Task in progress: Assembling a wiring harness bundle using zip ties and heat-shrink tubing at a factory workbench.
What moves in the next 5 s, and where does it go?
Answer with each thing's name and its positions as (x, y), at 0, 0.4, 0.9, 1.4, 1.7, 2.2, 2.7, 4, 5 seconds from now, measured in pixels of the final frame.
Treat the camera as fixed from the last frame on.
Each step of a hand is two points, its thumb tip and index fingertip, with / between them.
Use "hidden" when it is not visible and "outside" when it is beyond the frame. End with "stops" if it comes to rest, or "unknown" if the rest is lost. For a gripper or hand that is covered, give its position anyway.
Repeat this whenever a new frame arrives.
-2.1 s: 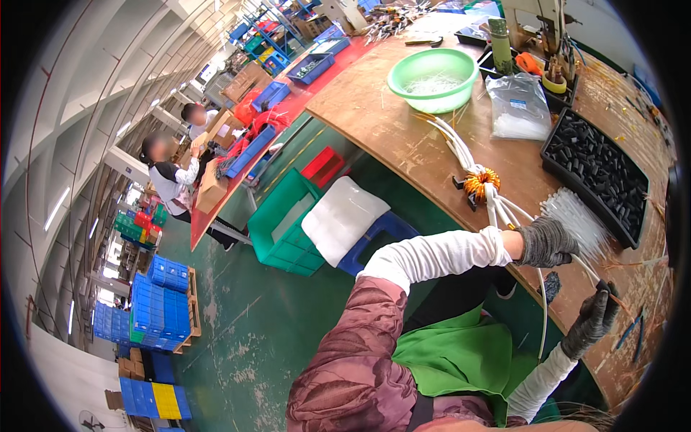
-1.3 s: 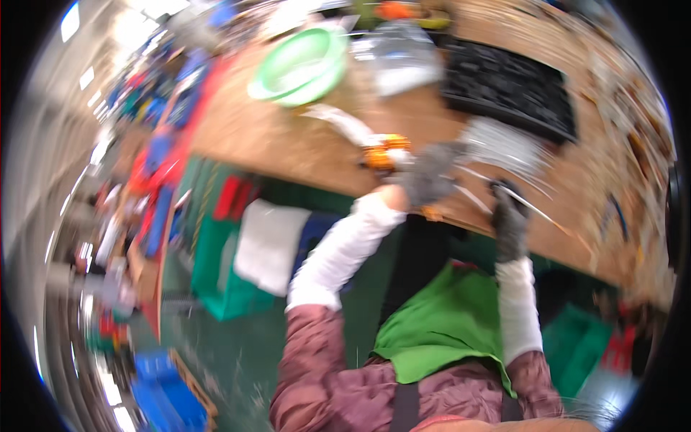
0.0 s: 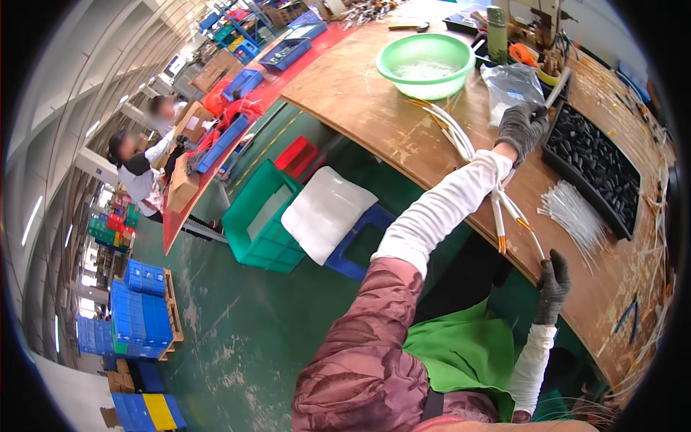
copper coil with white wire leads: (491, 181) (493, 188) (488, 185) (461, 172) (493, 177) (506, 187) (522, 207) (549, 245) (550, 241)
black tubing sleeve: (543, 110) (527, 128) (556, 142) stops
left hand: (546, 117)/(544, 110) (529, 144)/(518, 142) (529, 151)/(514, 119) (545, 163)/(546, 147) (549, 273)/(565, 259) (535, 295)/(552, 289) (521, 372)/(528, 372) (548, 390)/(541, 384) (555, 388)/(550, 382)
right hand: (550, 261)/(554, 252) (552, 264)/(553, 255) (561, 318)/(552, 306) (520, 336)/(516, 324) (523, 345)/(514, 346) (511, 356)/(503, 353) (503, 380)/(493, 377) (535, 407)/(540, 406) (555, 402)/(551, 397)

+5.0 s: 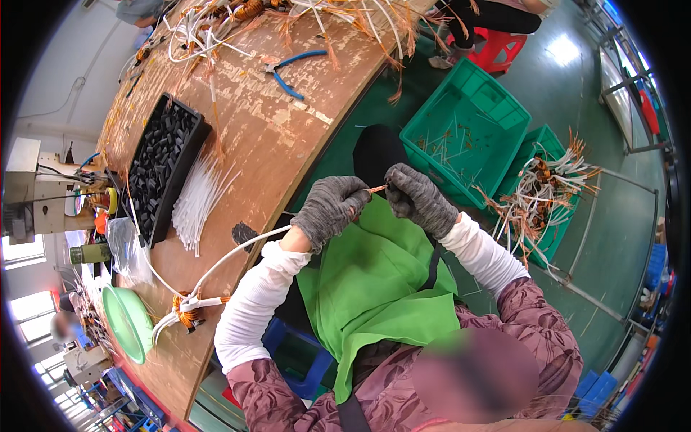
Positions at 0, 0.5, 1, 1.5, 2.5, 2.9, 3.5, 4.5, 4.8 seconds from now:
copper coil with white wire leads: (186, 308) (184, 305) (188, 308) (192, 302) (189, 302) (169, 329) (169, 321) stops
black tubing sleeve: hidden hidden hidden hidden hidden (325, 176) (316, 168) (314, 156) (315, 153)
left hand: (371, 193)/(367, 198) (372, 187)/(371, 185) (383, 173)/(376, 171) (375, 160)/(375, 154) (346, 159)/(354, 146) (301, 189)/(307, 178) (299, 191)/(303, 163) (308, 172)/(305, 152) (306, 170)/(306, 154)
right hand: (399, 172)/(393, 181) (383, 173)/(383, 178) (400, 161)/(383, 151) (396, 149)/(387, 135) (380, 148)/(369, 129) (332, 183)/(331, 164) (323, 166)/(326, 165) (322, 153)/(323, 149) (325, 149)/(324, 150)

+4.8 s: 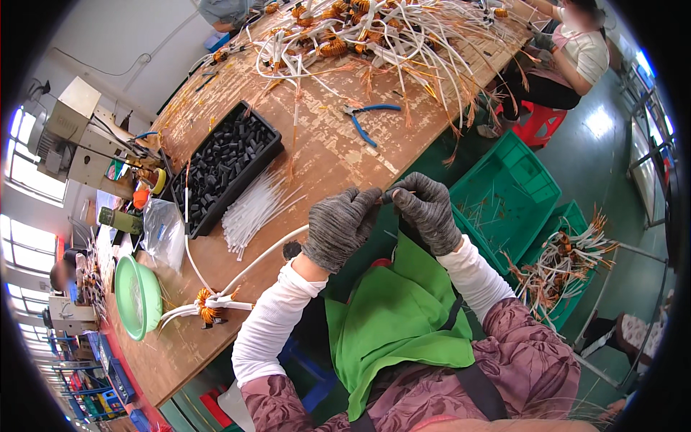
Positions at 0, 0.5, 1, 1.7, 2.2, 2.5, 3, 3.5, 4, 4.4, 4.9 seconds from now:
black tubing sleeve: (187, 229) (187, 229) (187, 229) (187, 229) (187, 229) (187, 229) (187, 229) (187, 229) (187, 229) (187, 229) (217, 237)
black tubing sleeve: (389, 195) (394, 193) (400, 206) (395, 203) (385, 193) (382, 188) (345, 220) (310, 237) (287, 242) (287, 251) (287, 251)
left hand: (376, 208)/(380, 194) (378, 207)/(379, 197) (387, 213)/(388, 216) (385, 213)/(387, 209) (325, 230)/(328, 212) (329, 233)/(334, 220) (334, 235)/(339, 221) (307, 245)/(308, 226) (282, 252)/(277, 232) (198, 263)/(185, 254) (208, 268)/(211, 257)
right hand: (399, 193)/(396, 195) (404, 195)/(397, 191) (411, 211)/(402, 197) (400, 213)/(399, 199) (389, 201)/(387, 187) (387, 190)/(385, 184) (349, 223)/(349, 218) (319, 242)/(318, 232) (292, 236)/(291, 241) (307, 224)/(298, 219) (272, 144)/(267, 133)

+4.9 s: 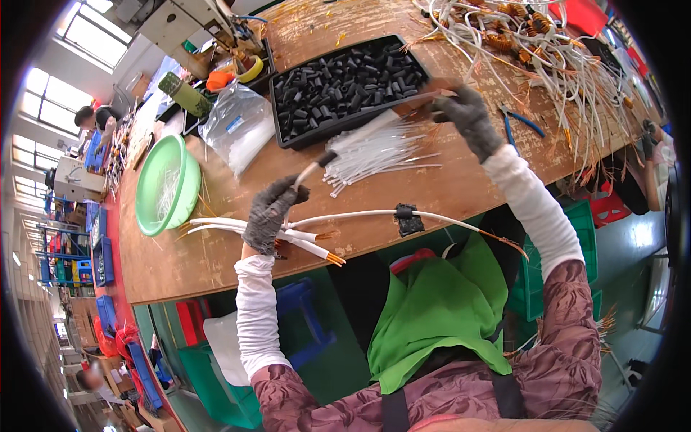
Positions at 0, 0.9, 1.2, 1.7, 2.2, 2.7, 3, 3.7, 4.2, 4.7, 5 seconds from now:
copper coil with white wire leads: (276, 233) (273, 230) (291, 233) (277, 230) stops
black tubing sleeve: (326, 159) (307, 131) (321, 135) stops
white zip tie: hidden hidden hidden hidden (345, 125) (366, 130) (352, 149) (302, 158) (292, 174) (298, 153) (303, 142)
white zip tie: hidden hidden hidden hidden (342, 125) (364, 130) (351, 148) (377, 155) (347, 160) (324, 144) (325, 121)
white zip tie: hidden hidden hidden hidden (342, 125) (364, 130) (351, 148) (377, 155) (347, 160) (324, 144) (325, 121)
left hand: (292, 188)/(299, 177) (291, 162)/(291, 155) (314, 170)/(305, 151) (345, 180)/(342, 169) (343, 161)/(338, 159) (362, 178)/(359, 178) (358, 173)/(354, 170) (310, 161)/(311, 162) (288, 169)/(295, 164) (286, 141)/(294, 145) (285, 131)/(291, 134)
right hand: (439, 96)/(433, 82) (537, 207)/(531, 200) (527, 253)/(525, 244) (477, 293)/(472, 285) (423, 245)/(415, 239) (362, 160)/(357, 162) (361, 182)/(359, 188) (377, 175)/(366, 193) (342, 185)/(342, 191) (325, 160)/(326, 167) (327, 145)/(327, 157)

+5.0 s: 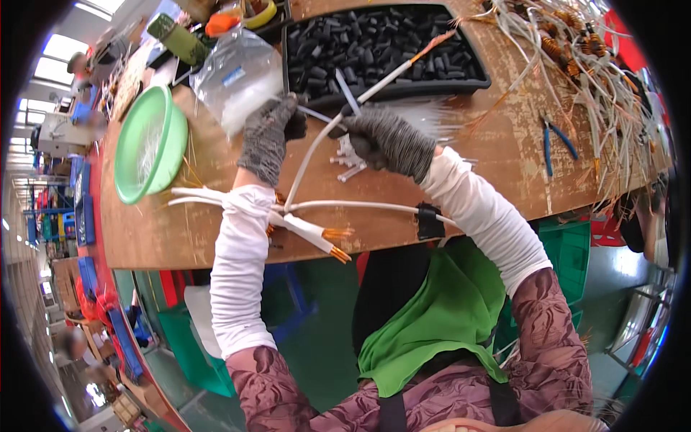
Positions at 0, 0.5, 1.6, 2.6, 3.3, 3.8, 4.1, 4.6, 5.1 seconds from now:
copper coil with white wire leads: (276, 210) (284, 224) (264, 216) (263, 218) (266, 220) (294, 227) (294, 227) (294, 227) (252, 234)
black tubing sleeve: (345, 112) hidden (354, 147) (350, 146) (353, 141) (354, 139) (354, 139) (354, 139) hidden
white zip tie: (317, 116) (324, 150) hidden (341, 197) (368, 190) stops
white zip tie: (348, 93) (347, 108) (364, 128) (383, 107) (380, 122) (330, 96) (347, 103) (342, 102) (369, 140)
white zip tie: (348, 93) (347, 108) (364, 128) (383, 107) (384, 121) (404, 102) (386, 111) (386, 109) (393, 113)
left hand: (295, 98)/(301, 102) (313, 135)/(319, 123) (347, 169)/(361, 148) (336, 162)/(337, 147) (378, 136)/(378, 124) (315, 73)/(315, 74) (344, 82)/(346, 84) (348, 92)/(350, 87) (369, 131)/(368, 121)
right hand: (346, 124)/(343, 138) (342, 138)/(335, 151) (357, 166)/(358, 165) (371, 135)/(362, 141) (395, 153)/(373, 156) (405, 125)/(394, 124) (390, 135)/(380, 146) (380, 144)/(382, 152) (391, 143)/(393, 154)

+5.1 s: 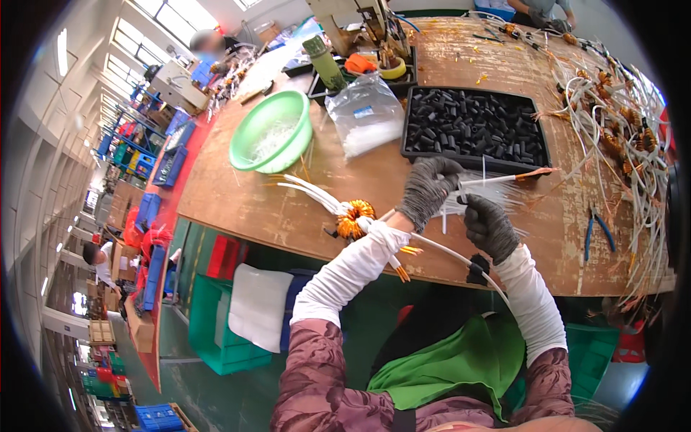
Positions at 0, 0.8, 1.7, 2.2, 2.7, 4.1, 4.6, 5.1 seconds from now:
copper coil with white wire leads: (355, 219) (357, 215) (377, 212) (377, 213) (386, 213) (387, 219) stops
white zip tie: (461, 188) hidden (464, 185) (465, 196) (469, 215) (464, 132) stops
white zip tie: (484, 173) (492, 170) (485, 178) (479, 187) (442, 235) (514, 267) (535, 286) hidden
left hand: (463, 181)/(464, 173) (463, 172)/(463, 167) (459, 184)/(460, 176) (460, 198)/(464, 190) (462, 203)/(473, 198) (400, 171)/(404, 170) (524, 175)/(529, 182) (466, 260)/(467, 256)
right hand: (476, 195)/(475, 204) (482, 196)/(475, 199) (477, 202)/(470, 206) (470, 208)/(462, 209) (455, 243)/(450, 236) (515, 290)/(500, 297) (528, 307)/(509, 310) (491, 283)/(497, 269)

